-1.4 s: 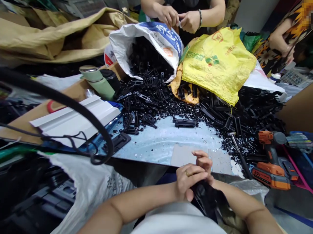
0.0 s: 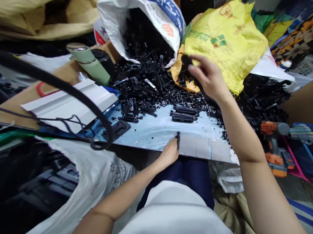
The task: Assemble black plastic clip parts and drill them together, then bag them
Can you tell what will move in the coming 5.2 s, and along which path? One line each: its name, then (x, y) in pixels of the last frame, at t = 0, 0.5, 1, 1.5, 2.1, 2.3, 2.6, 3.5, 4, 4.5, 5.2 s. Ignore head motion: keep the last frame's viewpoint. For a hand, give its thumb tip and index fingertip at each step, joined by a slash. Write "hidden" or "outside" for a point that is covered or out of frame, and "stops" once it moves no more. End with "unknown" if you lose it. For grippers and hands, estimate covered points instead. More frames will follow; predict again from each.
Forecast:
small black plastic lever: (178, 140) (185, 136) (190, 134) (187, 143) (183, 153) (183, 154) (182, 155) hidden hidden hidden (183, 149)
black plastic clip housing: (190, 64) (201, 140) (197, 133) (194, 135) (193, 142) (191, 148) (191, 145) (190, 141) (179, 142) (177, 143) (192, 144)
long thin black plastic strip: hidden hidden hidden hidden hidden hidden hidden (205, 135) (198, 149) (196, 150) (211, 151)
left hand: (174, 148)/(178, 139) (182, 138)/(183, 141) (189, 135)/(192, 129) (189, 134)/(192, 128) (186, 139)/(193, 137) (185, 143)/(192, 139) (186, 143)/(191, 139) (196, 133)/(196, 134) (198, 154)/(195, 141) (197, 155)/(193, 147) (207, 119)/(209, 121)
right hand: (189, 66)/(187, 56) (196, 130)/(192, 126) (193, 137)/(190, 127) (191, 137)/(190, 126) (243, 98)/(248, 95) (240, 91)/(247, 91) (240, 90)/(248, 90) (200, 147)/(197, 145) (202, 153)/(204, 150) (201, 153)/(204, 150) (218, 124)/(216, 122)

